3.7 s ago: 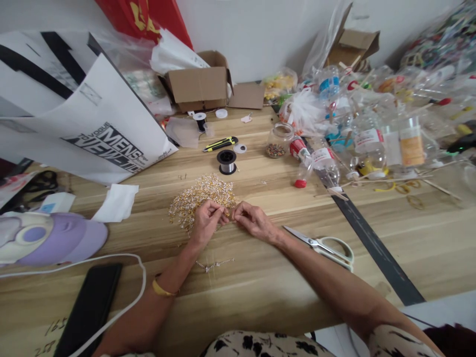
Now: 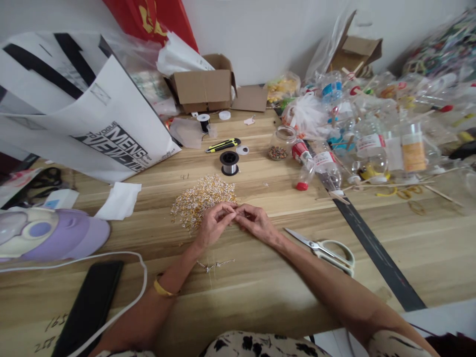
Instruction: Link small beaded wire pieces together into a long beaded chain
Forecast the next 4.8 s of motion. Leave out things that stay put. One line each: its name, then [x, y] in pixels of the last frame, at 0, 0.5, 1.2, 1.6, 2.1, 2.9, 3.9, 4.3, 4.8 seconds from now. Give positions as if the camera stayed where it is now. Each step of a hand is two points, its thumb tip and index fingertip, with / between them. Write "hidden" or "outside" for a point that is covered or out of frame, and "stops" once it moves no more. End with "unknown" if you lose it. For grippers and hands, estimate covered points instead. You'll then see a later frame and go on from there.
white-handled scissors: [318, 246] [318, 246] [318, 246] [318, 246] [318, 246] [297, 246] [246, 228] [242, 225] [243, 226]
left hand: [237, 214]/[234, 215] [239, 219]/[239, 219] [239, 222]/[236, 221] [236, 222]/[232, 225] [231, 219]/[227, 221] [230, 217]/[227, 218] stops
right hand: [234, 217]/[234, 220] [239, 212]/[239, 217] [238, 210]/[241, 214] [238, 206]/[241, 210] [267, 219]/[260, 206] [306, 257]/[291, 237] [243, 251]/[240, 222] [239, 244]/[236, 220] [241, 240]/[236, 223]

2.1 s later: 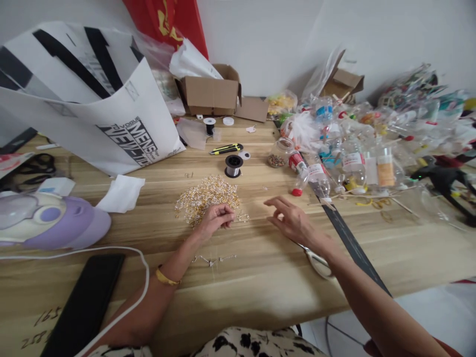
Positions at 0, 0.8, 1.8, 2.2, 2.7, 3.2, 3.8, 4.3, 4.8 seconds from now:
white-handled scissors: [315, 258] [295, 242] [252, 224] [249, 221] stops
long beaded wire chain: [239, 217] [240, 216] [233, 211] [233, 212] [233, 213] [232, 210] stops
left hand: [238, 216]/[234, 218] [237, 214]/[233, 215] [233, 212]/[231, 213] [234, 214]/[233, 213] [235, 214]/[233, 214] [234, 210]/[232, 211] stops
right hand: [270, 217]/[264, 206] [302, 251]/[290, 235] [248, 245]/[245, 219] [245, 239]/[241, 217] [247, 235]/[241, 220] [252, 236]/[246, 215] [252, 233]/[246, 215] [251, 233]/[246, 217] [251, 232]/[245, 220]

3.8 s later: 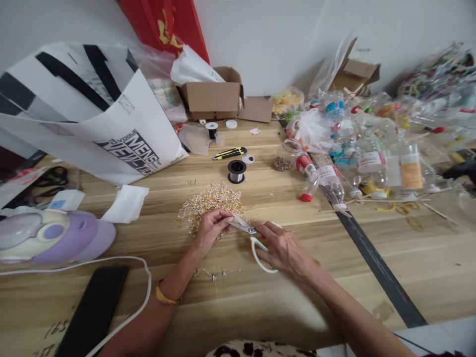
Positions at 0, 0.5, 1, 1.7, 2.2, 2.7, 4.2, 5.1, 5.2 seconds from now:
white-handled scissors: [254, 234] [253, 233] [253, 233] [260, 232] [270, 260] [272, 269] stops
long beaded wire chain: [234, 218] [233, 218] [234, 218] [236, 218] [233, 217] [242, 222] [246, 228] [246, 237] [245, 238]
left hand: [236, 219]/[233, 219] [236, 221]/[233, 218] [235, 221]/[234, 220] [235, 218]/[233, 217] [231, 215]/[229, 213] [238, 223]/[236, 219] [247, 231]/[250, 231] [221, 234]/[223, 237] [217, 236]/[217, 240]
right hand: [256, 246]/[250, 227] [256, 245]/[250, 229] [256, 244]/[249, 231] [262, 242]/[257, 232] [279, 267]/[267, 256] [252, 238]/[247, 227] [251, 228]/[249, 230] [275, 233]/[275, 235] [276, 232]/[275, 234]

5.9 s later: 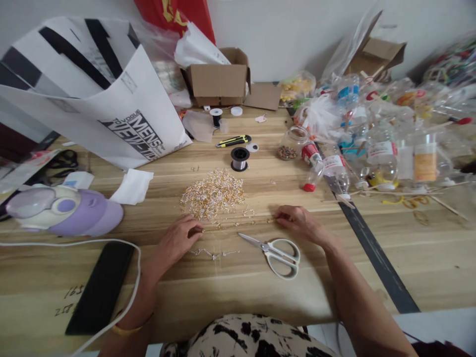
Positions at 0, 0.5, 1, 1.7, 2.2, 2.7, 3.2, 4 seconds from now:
long beaded wire chain: [238, 225] [239, 224] [238, 225] [236, 224] [237, 225] [232, 222] [221, 228] [218, 221]
left hand: [200, 232]/[202, 233] [199, 230]/[199, 235] [198, 228]/[198, 234] [196, 227]/[199, 228] [202, 225]/[202, 231] [192, 221]/[192, 221] [185, 219]/[186, 218] [180, 219]/[185, 217]
right hand: [280, 220]/[276, 222] [280, 220]/[277, 221] [282, 219]/[279, 222] [279, 221]/[276, 223] [279, 219]/[276, 223] [274, 223]/[273, 227] [259, 246]/[261, 253] [257, 217]/[257, 220]

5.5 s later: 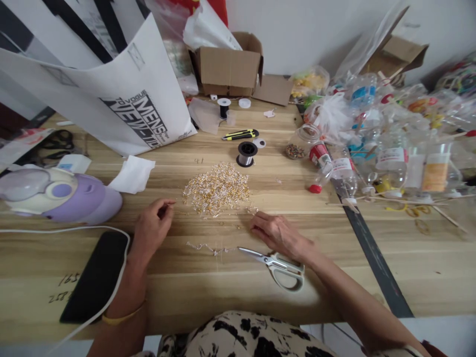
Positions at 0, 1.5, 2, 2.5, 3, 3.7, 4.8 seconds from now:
long beaded wire chain: [214, 223] [213, 228] [221, 230] [227, 232] [203, 229] stops
left hand: [172, 208]/[175, 204] [179, 218]/[185, 213] [215, 232]/[215, 237] [223, 236]/[221, 242] [238, 237]/[237, 241] [240, 232]/[237, 236] [239, 233]/[240, 236]
right hand: [254, 228]/[254, 233] [252, 240]/[244, 240] [262, 246]/[258, 244] [268, 241]/[270, 212] [261, 244]/[259, 214] [248, 250]/[246, 219] [266, 265]/[258, 259]

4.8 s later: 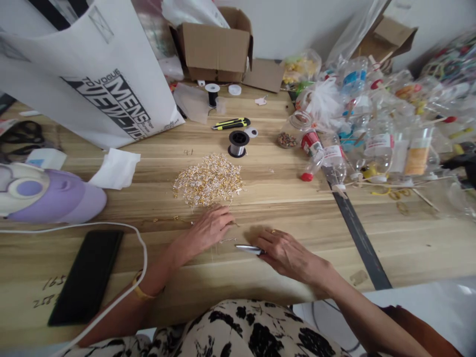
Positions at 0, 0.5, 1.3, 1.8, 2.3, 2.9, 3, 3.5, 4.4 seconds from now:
white-handled scissors: [262, 252] [277, 251] [272, 257] stops
long beaded wire chain: [195, 222] [196, 220] [211, 221] [213, 219] [221, 220] [225, 221] stops
left hand: [233, 224]/[233, 227] [230, 217]/[232, 223] [228, 223]/[229, 227] [226, 223]/[227, 228] [222, 225]/[223, 229] [224, 227]/[221, 229] [225, 225]/[221, 228] [232, 218]/[233, 224] [231, 220]/[231, 224]
right hand: [260, 253]/[252, 248] [237, 245]/[233, 245] [240, 225]/[238, 224] [244, 222]/[239, 223] [244, 216]/[241, 217] [246, 215]/[243, 218] [245, 215]/[242, 219] [241, 216]/[238, 218] [241, 217]/[239, 219]

